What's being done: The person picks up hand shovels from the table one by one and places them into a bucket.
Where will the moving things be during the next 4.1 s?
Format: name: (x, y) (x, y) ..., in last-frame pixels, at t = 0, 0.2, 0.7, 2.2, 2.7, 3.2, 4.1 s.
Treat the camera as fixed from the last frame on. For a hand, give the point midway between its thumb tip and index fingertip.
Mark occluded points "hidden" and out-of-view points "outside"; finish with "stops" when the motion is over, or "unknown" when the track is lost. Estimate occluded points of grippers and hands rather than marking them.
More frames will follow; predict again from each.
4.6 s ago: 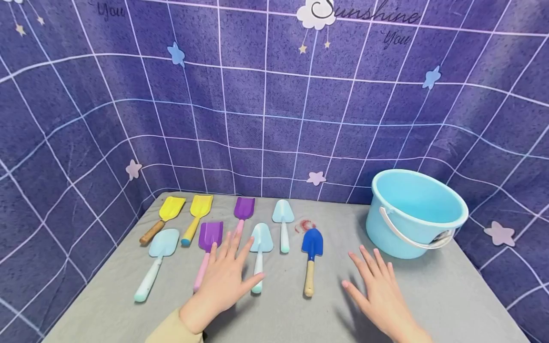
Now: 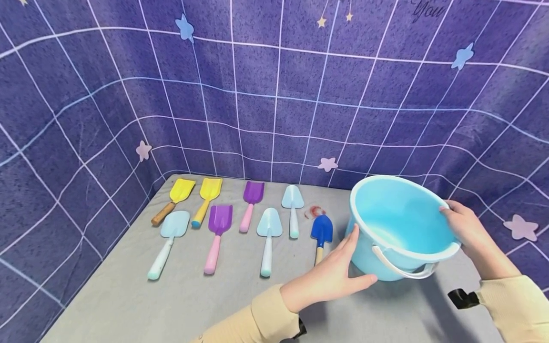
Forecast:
dark blue shovel with wooden handle: (321, 244) (321, 244) (322, 243) (318, 232) (316, 215) (320, 182) (358, 173)
left hand: (360, 248) (352, 249) (320, 259) (307, 243) (300, 219) (296, 182) (331, 167)

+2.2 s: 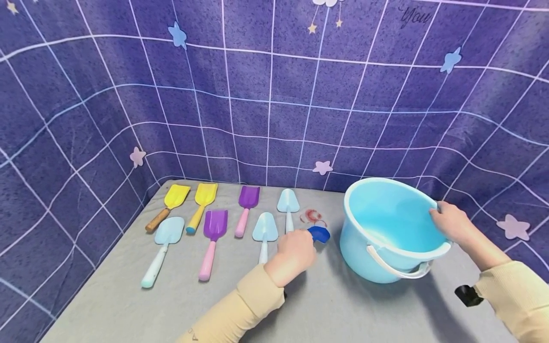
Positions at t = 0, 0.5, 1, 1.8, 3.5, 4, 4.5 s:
dark blue shovel with wooden handle: (312, 235) (310, 219) (312, 185) (349, 176) (371, 215) (369, 229) (371, 234)
left hand: (302, 246) (294, 222) (289, 185) (323, 170) (362, 208) (364, 220) (364, 227)

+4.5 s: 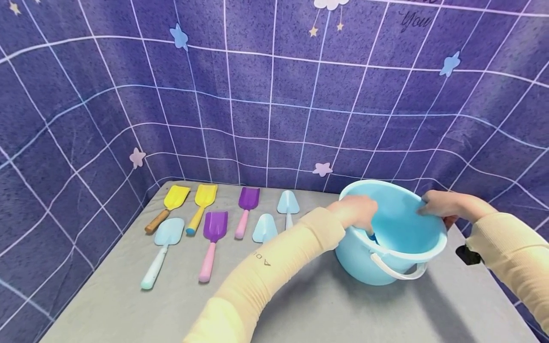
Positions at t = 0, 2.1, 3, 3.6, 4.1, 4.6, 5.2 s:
light blue pointed shovel with white handle: (265, 232) (265, 232) (265, 232) (273, 239) (273, 239) (270, 238) (265, 233)
left hand: (364, 228) (340, 212) (276, 237) (260, 257) (261, 261) (256, 257) (244, 245)

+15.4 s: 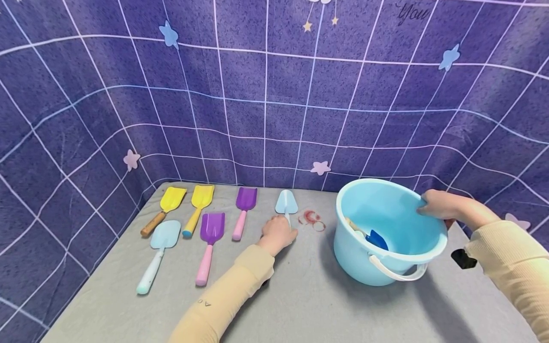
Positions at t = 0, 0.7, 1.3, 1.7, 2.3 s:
left hand: (283, 228) (282, 227) (276, 223) (273, 221) (272, 213)

